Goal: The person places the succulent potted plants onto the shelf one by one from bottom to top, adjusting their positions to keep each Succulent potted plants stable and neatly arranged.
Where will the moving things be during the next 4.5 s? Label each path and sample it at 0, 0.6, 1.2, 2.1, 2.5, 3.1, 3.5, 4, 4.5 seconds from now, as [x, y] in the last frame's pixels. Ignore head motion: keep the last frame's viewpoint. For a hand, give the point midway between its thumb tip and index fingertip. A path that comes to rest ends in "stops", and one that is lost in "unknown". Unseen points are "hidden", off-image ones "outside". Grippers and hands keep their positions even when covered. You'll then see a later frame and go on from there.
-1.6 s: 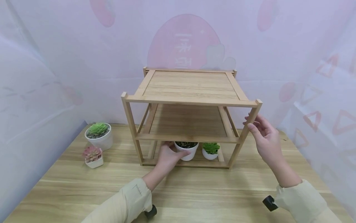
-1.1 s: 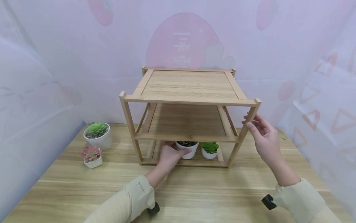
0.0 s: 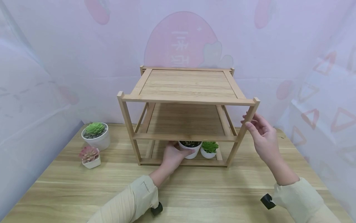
left hand: [184, 142] [183, 143] [182, 144] [175, 144] [172, 146] [164, 151] [156, 154] [137, 157] [117, 153]

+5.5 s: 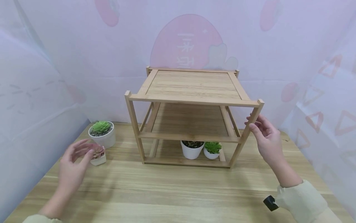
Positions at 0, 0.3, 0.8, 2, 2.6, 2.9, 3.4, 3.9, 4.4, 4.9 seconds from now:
pink succulent in square white pot: [98, 155] [98, 155] [98, 155] [96, 154] [96, 154] [96, 154] [95, 154] [96, 153] [101, 152] [106, 151]
left hand: [87, 144] [78, 144] [81, 152] [92, 154] [92, 155] [90, 155] [89, 156] [88, 154] [95, 153] [101, 152]

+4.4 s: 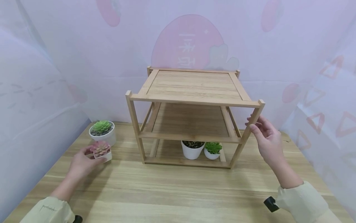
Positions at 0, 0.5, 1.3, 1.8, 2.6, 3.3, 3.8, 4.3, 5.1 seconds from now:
pink succulent in square white pot: [102, 151] [107, 150] [115, 152] [117, 153] [125, 156] [132, 160] [138, 161] [145, 160] [154, 156]
left hand: [96, 153] [101, 152] [110, 154] [112, 155] [120, 158] [127, 161] [133, 161] [139, 159] [148, 156]

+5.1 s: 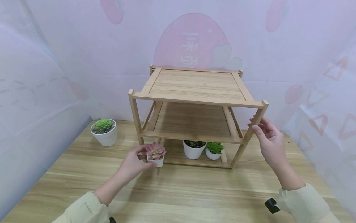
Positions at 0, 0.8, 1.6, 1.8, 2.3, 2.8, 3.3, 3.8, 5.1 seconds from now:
pink succulent in square white pot: [156, 155] [165, 153] [168, 152] [168, 152] [171, 146] [176, 139] [183, 128] [191, 123] [220, 119]
left hand: [150, 155] [158, 153] [160, 151] [161, 151] [164, 145] [168, 138] [176, 129] [183, 125] [211, 120]

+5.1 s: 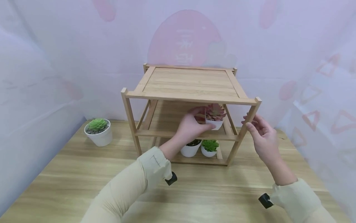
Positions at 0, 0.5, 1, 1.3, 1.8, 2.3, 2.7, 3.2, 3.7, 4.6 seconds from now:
left hand: [206, 118] [211, 120] [212, 120] [212, 120] [212, 120] [212, 120] [211, 118] [204, 115] [196, 115] [176, 120]

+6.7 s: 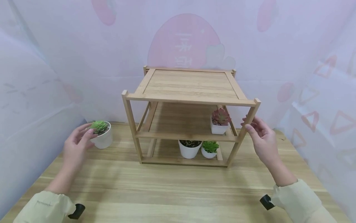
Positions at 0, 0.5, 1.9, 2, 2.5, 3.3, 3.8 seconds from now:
left hand: [90, 127] [79, 125] [91, 132] [92, 132] [92, 131] [91, 128] [91, 127]

